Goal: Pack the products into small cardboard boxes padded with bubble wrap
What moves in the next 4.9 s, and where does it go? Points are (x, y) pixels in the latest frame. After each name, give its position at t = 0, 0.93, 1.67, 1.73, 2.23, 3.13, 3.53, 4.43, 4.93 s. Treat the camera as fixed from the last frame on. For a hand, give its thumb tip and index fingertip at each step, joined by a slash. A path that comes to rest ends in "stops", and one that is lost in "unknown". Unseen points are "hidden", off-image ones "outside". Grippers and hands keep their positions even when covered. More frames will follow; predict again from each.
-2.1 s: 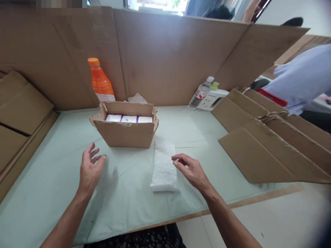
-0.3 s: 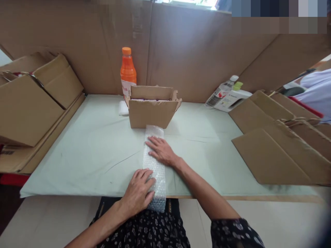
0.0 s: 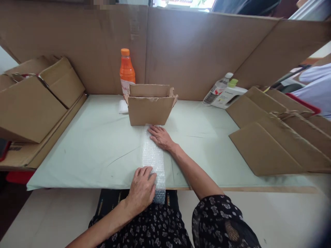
cardboard box with white and purple packs: (150, 107) (152, 105) (160, 110) (161, 110) (153, 107) stops
bubble wrap strip: (154, 163) (153, 165) (153, 165) (153, 165) (153, 165) (155, 170) (155, 155) (150, 153) (149, 153)
left hand: (152, 183)/(157, 176) (137, 117)/(133, 107) (141, 121)/(140, 110) (142, 121)/(141, 110) (135, 124)/(133, 112) (146, 168)/(152, 160) (144, 167)/(149, 157) (145, 171)/(147, 162) (144, 156)/(145, 152)
right hand: (150, 136)/(147, 130) (167, 112)/(171, 106) (171, 119)/(176, 115) (172, 120)/(177, 116) (168, 124)/(171, 117) (166, 183)/(161, 180) (165, 167)/(167, 155) (160, 175)/(154, 170) (156, 169)/(152, 162)

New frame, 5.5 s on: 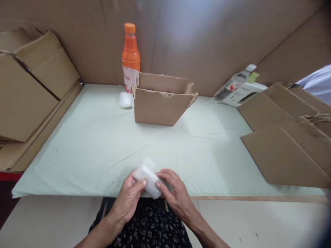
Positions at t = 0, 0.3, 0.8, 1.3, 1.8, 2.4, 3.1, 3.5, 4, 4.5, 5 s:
cardboard box with white and purple packs: (161, 102) (161, 102) (163, 102) (153, 124) (151, 127) stops
bubble wrap strip: (148, 179) (152, 175) (221, 87) (157, 115) (149, 92) (152, 175) (158, 171) (179, 174) (144, 177) (148, 176) (152, 117)
left hand: (148, 178)/(149, 170) (147, 169)/(147, 162) (149, 101)/(154, 105) (133, 137)/(138, 135) (141, 110)/(140, 100) (121, 171)/(120, 157) (126, 172)/(126, 160) (130, 172)/(127, 168) (125, 171)/(129, 174) (117, 177)/(113, 164) (128, 112)/(133, 112)
right hand: (159, 181)/(156, 175) (162, 176)/(161, 171) (229, 93)/(226, 90) (166, 109)/(163, 111) (156, 103)/(162, 105) (179, 179)/(184, 188) (190, 172)/(195, 180) (225, 174)/(234, 185) (131, 192)/(132, 189) (170, 169)/(174, 168) (170, 114)/(172, 114)

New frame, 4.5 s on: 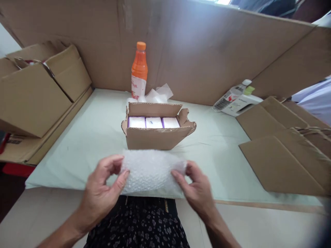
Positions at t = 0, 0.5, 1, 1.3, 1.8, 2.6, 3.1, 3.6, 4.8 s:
cardboard box with white and purple packs: (155, 128) (155, 128) (155, 128) (155, 128) (155, 128) (122, 122) (92, 89) (92, 83) (87, 85)
bubble wrap strip: (153, 172) (154, 122) (152, 129) (154, 125) (83, 75) stops
cardboard box with red snack packets: (284, 162) (284, 162) (284, 162) (284, 162) (284, 162) hidden hidden hidden (286, 154)
left hand: (127, 170)/(123, 158) (137, 115)/(140, 115) (137, 119)/(139, 122) (141, 116)/(141, 116) (122, 109)/(121, 106) (103, 137)/(95, 129) (99, 112)/(87, 105) (96, 105)/(93, 102) (149, 139)/(143, 129)
right hand: (172, 167)/(176, 167) (173, 119)/(175, 119) (174, 120)/(173, 120) (175, 117)/(175, 115) (209, 116)/(203, 116) (144, 125)/(144, 117) unknown

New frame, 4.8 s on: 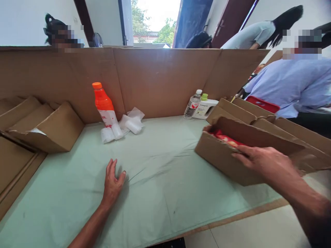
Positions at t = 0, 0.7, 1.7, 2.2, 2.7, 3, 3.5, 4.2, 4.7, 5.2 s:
cardboard box with red snack packets: (243, 152) (128, 172) (154, 147) (153, 145) (129, 149) (129, 149) (135, 144) (132, 132) stops
bubble wrap strip: (107, 135) (107, 135) (107, 135) (80, 156) (83, 200) (51, 240) (131, 201) (128, 185) (132, 198) (133, 190)
left hand: (123, 170)/(117, 159) (110, 201)/(106, 186) (106, 151)/(107, 142) (64, 150)/(68, 150) (40, 199)/(52, 193) outside (116, 161)/(120, 157) (119, 153)/(124, 153) (114, 203)/(123, 194) (102, 243)/(116, 211)
right hand: (228, 152)/(233, 150) (172, 165)/(169, 168) (167, 161)/(165, 166) (163, 163)/(165, 163) (94, 219)/(95, 200) (122, 235)/(124, 241) (151, 157)/(154, 150) (143, 239)/(135, 222) (151, 246)/(141, 236) (142, 234)/(133, 228)

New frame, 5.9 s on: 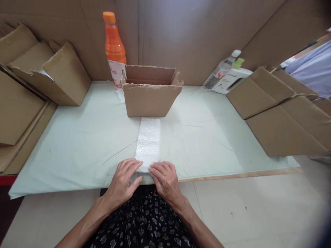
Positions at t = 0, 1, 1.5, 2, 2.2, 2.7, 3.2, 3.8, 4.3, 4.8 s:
cardboard box with red snack packets: (151, 93) (151, 93) (151, 93) (151, 93) (151, 93) (157, 92) (155, 88) (164, 93) (84, 115) (31, 116)
bubble wrap strip: (148, 145) (140, 149) (143, 153) (142, 164) (144, 158) (166, 55) (149, 93) (120, 106) (94, 118) hidden
left hand: (139, 173)/(143, 163) (135, 163)/(137, 155) (134, 155)/(133, 148) (143, 167)/(144, 161) (143, 161)/(142, 153) (135, 97)/(140, 95) (136, 97)/(136, 87) (146, 107)/(139, 96) (76, 143)/(63, 136) (58, 143)/(34, 142)
right hand: (152, 172)/(147, 170) (149, 169)/(144, 164) (148, 166)/(143, 160) (146, 171)/(148, 154) (151, 159)/(151, 157) (174, 62)/(173, 64) (159, 90)/(158, 93) (175, 104)/(178, 103) (111, 114)/(113, 111) (75, 119)/(75, 108)

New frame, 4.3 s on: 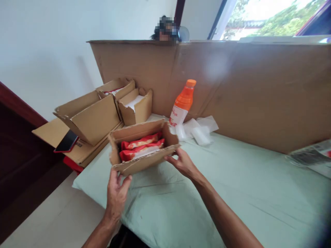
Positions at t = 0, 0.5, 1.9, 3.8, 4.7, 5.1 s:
cardboard box with red snack packets: (143, 148) (110, 133) hidden (121, 136) stops
bubble wrap strip: (201, 136) (201, 136) (201, 136) (201, 136) (235, 192) (219, 236)
left hand: (130, 172)/(123, 159) (115, 161)/(102, 152) (187, 227)/(195, 224) unknown
right hand: (164, 155)/(165, 151) (129, 142)/(133, 133) unknown

